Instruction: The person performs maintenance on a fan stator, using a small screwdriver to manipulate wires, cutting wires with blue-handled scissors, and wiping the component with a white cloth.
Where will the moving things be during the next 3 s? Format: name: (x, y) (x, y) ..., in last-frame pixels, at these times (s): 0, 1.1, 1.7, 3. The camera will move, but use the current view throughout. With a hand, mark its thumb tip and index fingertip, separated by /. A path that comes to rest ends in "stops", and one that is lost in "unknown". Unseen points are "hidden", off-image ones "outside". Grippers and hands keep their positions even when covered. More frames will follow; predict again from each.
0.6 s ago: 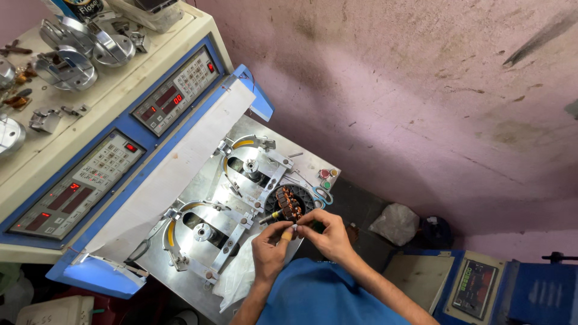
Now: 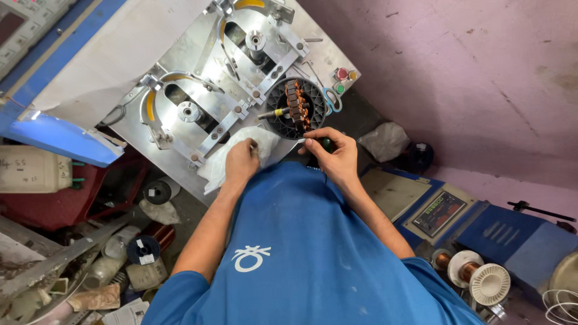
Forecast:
copper-wound fan stator: (297, 105) (297, 105) (302, 112) (309, 116)
small green-handled screwdriver: (326, 144) (321, 146) (322, 121) (326, 95)
small white insulation strip: (301, 140) hidden (305, 113) hidden
left hand: (255, 149)/(256, 144) (298, 142)/(298, 137) (289, 119)/(296, 95) (296, 113)/(304, 96)
right hand: (309, 140)/(308, 136) (308, 142)/(307, 137) (309, 116)/(311, 110) (312, 111)/(312, 105)

